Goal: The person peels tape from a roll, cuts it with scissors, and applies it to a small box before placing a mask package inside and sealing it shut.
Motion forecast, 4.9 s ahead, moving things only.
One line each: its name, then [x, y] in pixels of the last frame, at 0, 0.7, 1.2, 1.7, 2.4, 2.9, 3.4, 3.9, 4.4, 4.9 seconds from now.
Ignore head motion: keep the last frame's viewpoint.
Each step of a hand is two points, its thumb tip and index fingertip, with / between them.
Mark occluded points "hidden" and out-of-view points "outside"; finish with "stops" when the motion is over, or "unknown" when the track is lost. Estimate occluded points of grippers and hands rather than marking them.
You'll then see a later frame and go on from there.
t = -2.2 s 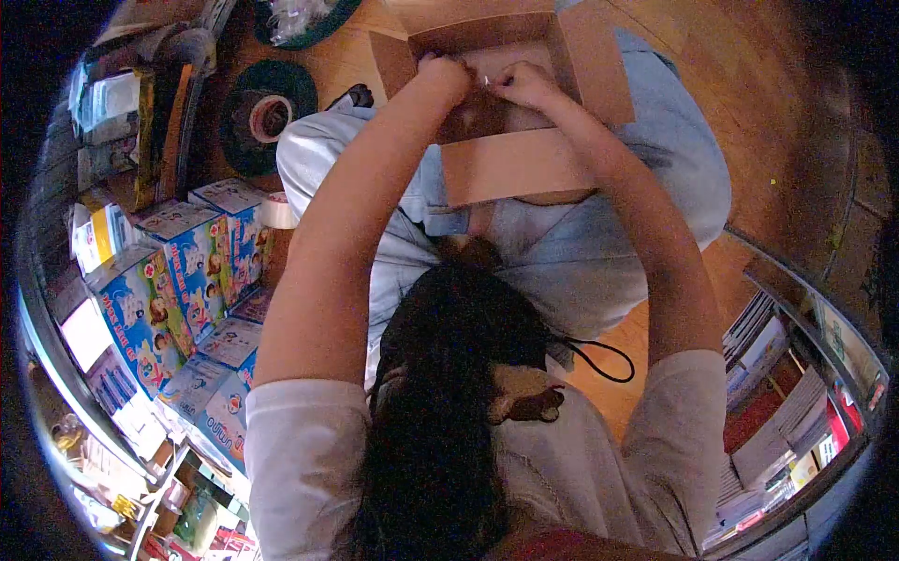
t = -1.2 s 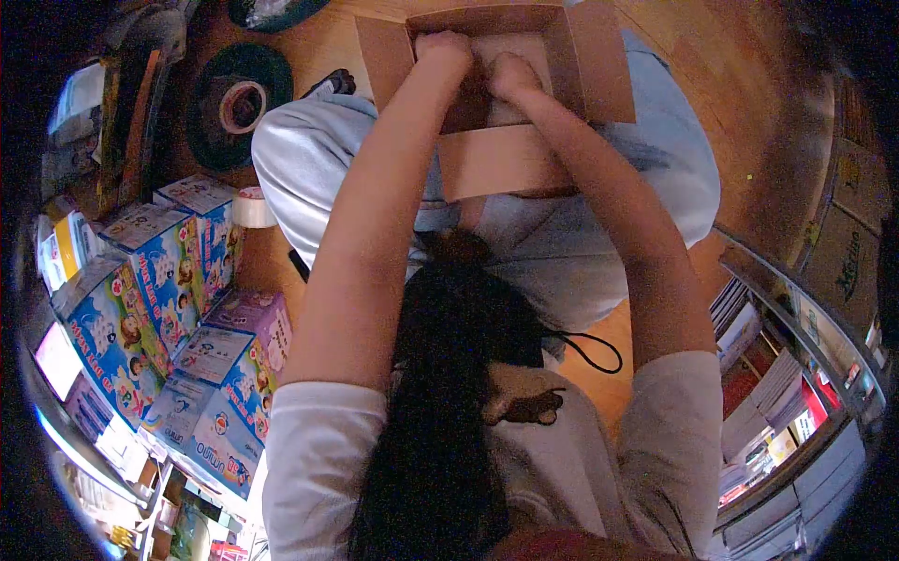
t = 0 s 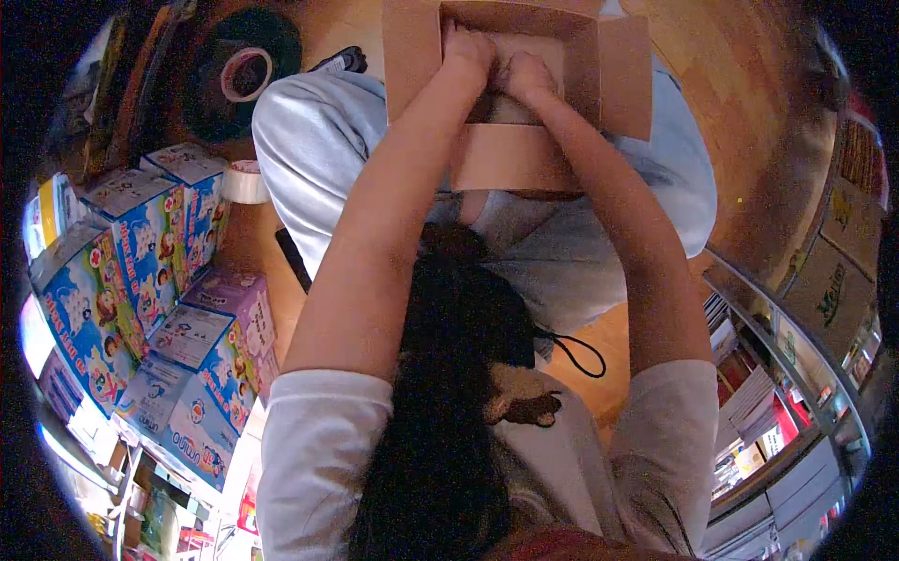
left hand: [482, 53]/[478, 48] [479, 52]/[477, 48] [480, 58]/[473, 48] [478, 66]/[472, 55] [475, 60]/[471, 52] [473, 51]/[468, 49] [479, 48]/[469, 40] [513, 38]/[518, 41] [223, 135]/[243, 124] [205, 153]/[216, 151]
right hand: [494, 72]/[508, 69] [504, 72]/[514, 68] [487, 72]/[510, 68] [505, 75]/[511, 65] [503, 68]/[500, 57] [500, 72]/[492, 69] [490, 67]/[487, 50] [494, 62]/[498, 57] [533, 27]/[545, 23] unknown

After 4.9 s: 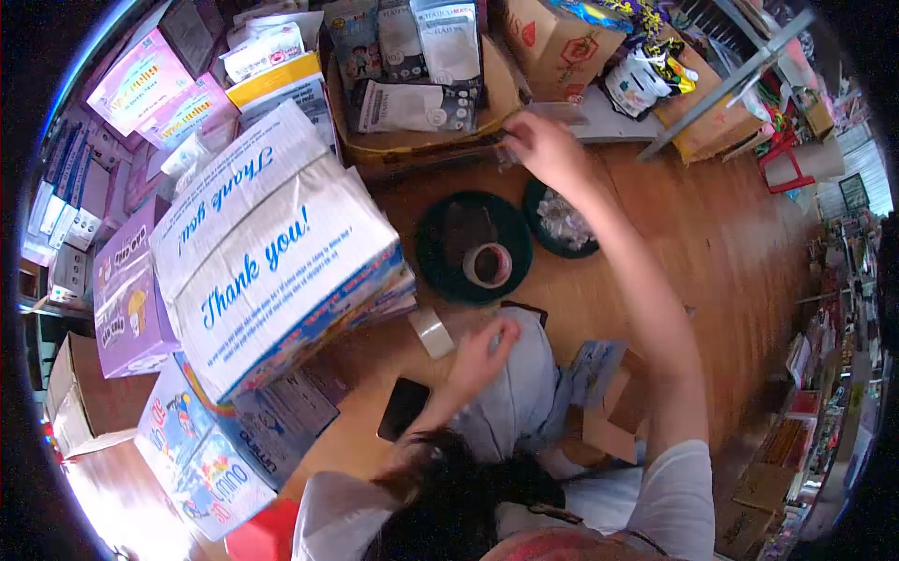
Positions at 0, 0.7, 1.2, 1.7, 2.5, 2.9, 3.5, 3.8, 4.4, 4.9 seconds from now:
white and black mask package: [414, 108] [410, 121] [607, 100] [691, 339] [704, 426] [681, 460] [671, 457] [671, 458] [669, 455] [705, 456]
white and black mask package: [449, 45] [449, 45] [449, 45] [447, 50] [706, 252] [678, 399] [643, 383] [632, 378] [615, 375] [638, 388]
left hand: [514, 333]/[515, 337] [529, 348]/[523, 349] [457, 89]/[469, 95] [467, 62]/[405, 55] [705, 295]/[699, 227] [659, 397]/[681, 379] [634, 384]/[649, 379] [627, 380]/[637, 375] [596, 388]/[614, 374] [646, 378]/[648, 361]
right hand: [512, 138]/[515, 131] [430, 147]/[431, 113] [604, 144]/[610, 123] [668, 384]/[679, 375] [668, 455]/[671, 446] [659, 475]/[656, 467] [653, 473]/[649, 462] [653, 473]/[650, 462] [652, 473]/[648, 460] [661, 468]/[668, 458]

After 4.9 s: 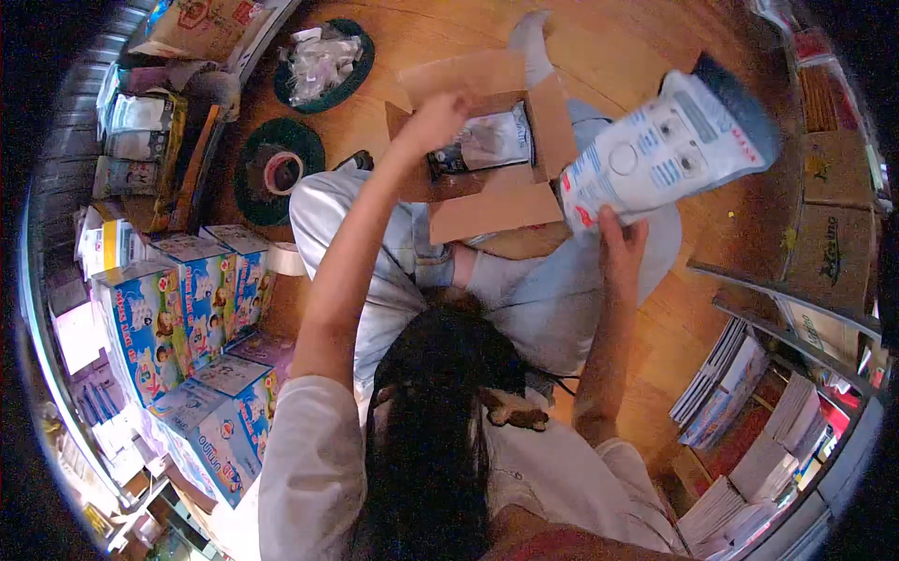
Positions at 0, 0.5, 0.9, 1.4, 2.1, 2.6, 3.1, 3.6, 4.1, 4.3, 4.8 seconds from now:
small blue and white Umino cardboard box: [480, 147] [480, 147] [480, 147] [480, 147] [480, 147] [480, 147] [469, 152] [472, 148] [470, 139] stops
white and black mask package: [667, 147] [477, 144] [479, 147] [481, 164] [484, 160] [481, 165] [469, 175] [469, 175] hidden hidden hidden
left hand: [473, 115]/[474, 96] [443, 123]/[427, 127] [438, 146]/[436, 147] [453, 154]/[449, 149] [468, 186]/[464, 179] [463, 177]/[469, 164] [454, 235]/[443, 181] [449, 209]/[438, 174] [442, 160]/[411, 142] stops
right hand: [599, 208]/[609, 185] [525, 152]/[496, 129] [516, 154]/[485, 130] [485, 180]/[483, 150] [491, 176]/[505, 174] [486, 159]/[495, 153] [591, 171]/[551, 156] [551, 192]/[530, 180] [542, 109]/[547, 81] [494, 77]/[496, 43] [483, 151]/[479, 133]

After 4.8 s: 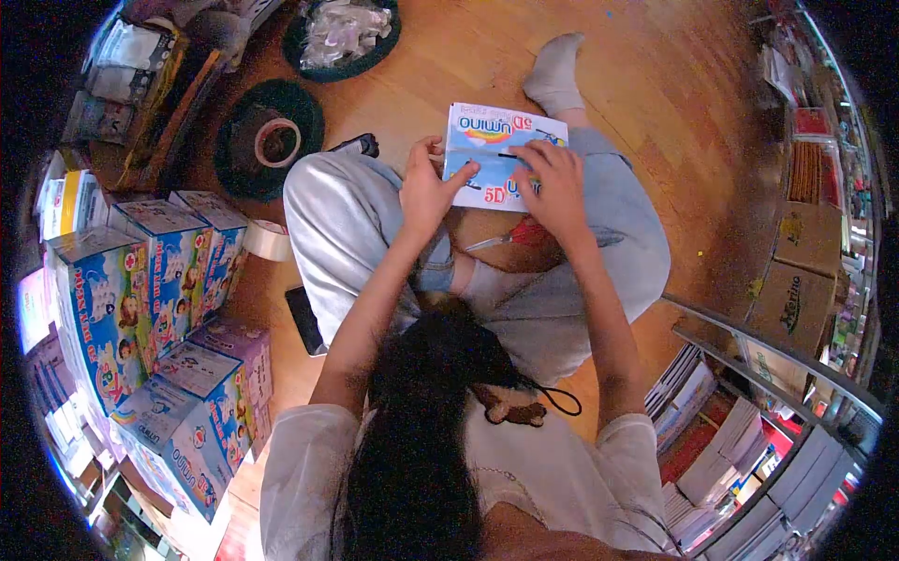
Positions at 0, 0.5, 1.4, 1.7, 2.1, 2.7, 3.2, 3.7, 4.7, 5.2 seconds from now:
roll of clear packing tape: [268, 241] [268, 241] [265, 242] [267, 243] [241, 235] [373, 226] [460, 218] [477, 218] [570, 192] [488, 137]
left hand: [475, 167]/[436, 144] [458, 166]/[443, 148] [254, 241]/[238, 240] [248, 244]/[246, 244] [219, 243]/[215, 239] [330, 240]/[333, 224] [372, 272]/[379, 249] [398, 238]/[399, 224] [384, 174]/[354, 170] [374, 146]/[358, 153]
right hand: [521, 170]/[520, 150] [476, 175]/[484, 143] [466, 179]/[475, 147] [467, 177]/[477, 145] [478, 168]/[484, 142] [418, 210]/[408, 171] [468, 206]/[465, 187] [485, 224]/[495, 187] [568, 218]/[575, 162] [484, 162]/[460, 92]

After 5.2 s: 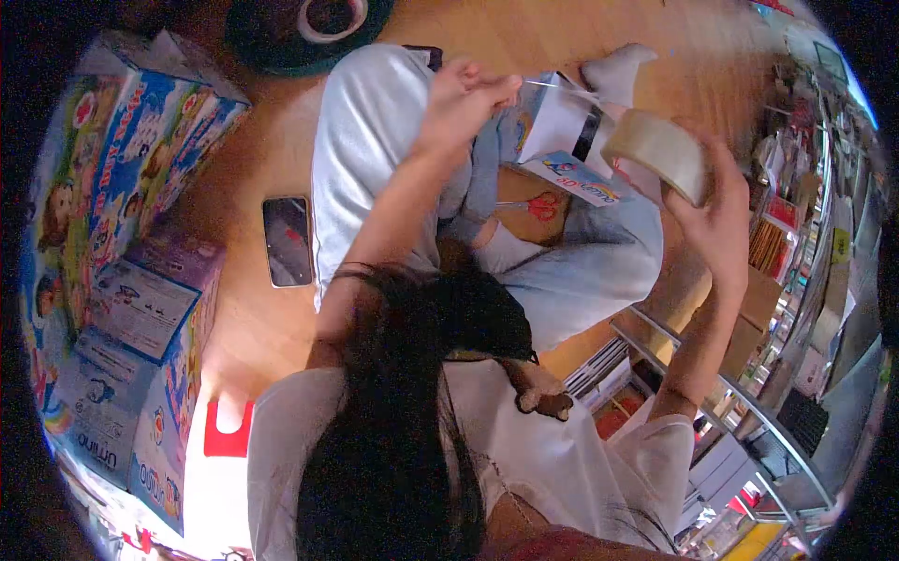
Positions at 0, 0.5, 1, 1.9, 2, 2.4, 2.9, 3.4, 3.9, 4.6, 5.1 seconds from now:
roll of clear packing tape: [656, 156] [612, 120] [594, 119] [595, 121] [596, 122] [594, 124] [594, 124] [590, 121] [591, 120] [579, 107] [594, 116]
left hand: [519, 81]/[487, 76] [517, 104]/[497, 102] [514, 106]/[504, 110] [521, 111]/[510, 113] [522, 111]/[515, 112] [519, 105]/[515, 112] [532, 125]/[524, 84] [532, 170]/[574, 75] [539, 163]/[572, 84] [537, 161]/[560, 95] [530, 146]/[559, 94]
right hand: [670, 187]/[690, 129] [622, 140]/[625, 90] [595, 131]/[604, 84] [605, 132]/[604, 85] [605, 132]/[605, 87] [594, 136]/[604, 90] [602, 133]/[603, 87] [585, 135]/[602, 86] [594, 125]/[598, 80] [581, 120]/[582, 75] [593, 127]/[596, 82]

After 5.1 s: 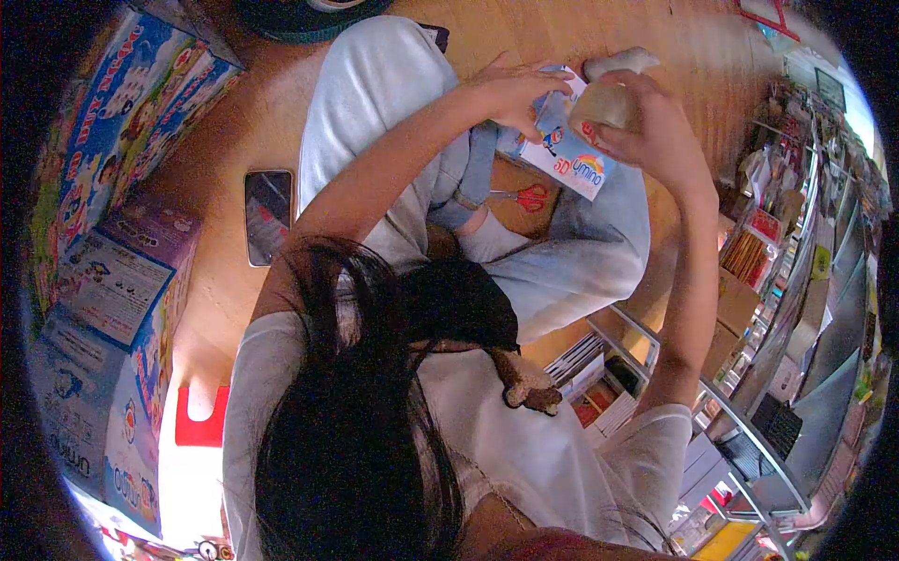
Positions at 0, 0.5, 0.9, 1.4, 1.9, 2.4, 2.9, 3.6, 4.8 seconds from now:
small blue and white Umino cardboard box: [562, 135] [561, 134] [561, 135] [569, 143] [587, 147] [583, 139] [567, 131] [571, 131] [581, 137]
roll of clear packing tape: [605, 114] [605, 123] [590, 119] [583, 118] [603, 131] [633, 133] [628, 119] [624, 142] [587, 208]
left hand: [531, 137]/[566, 88] [533, 137]/[568, 88] [532, 135]/[568, 89] [543, 144]/[566, 110] [561, 155]/[562, 115] [566, 102]/[593, 89] [586, 65]/[563, 63] [597, 76]/[567, 67] [599, 81]/[568, 66]
right hand: [603, 124]/[612, 81] [598, 144]/[606, 105] [586, 141]/[587, 107] [582, 137]/[583, 103] [596, 137]/[619, 97] [621, 146]/[657, 121] [610, 147]/[639, 126] [608, 160]/[639, 150] [580, 217]/[596, 206]

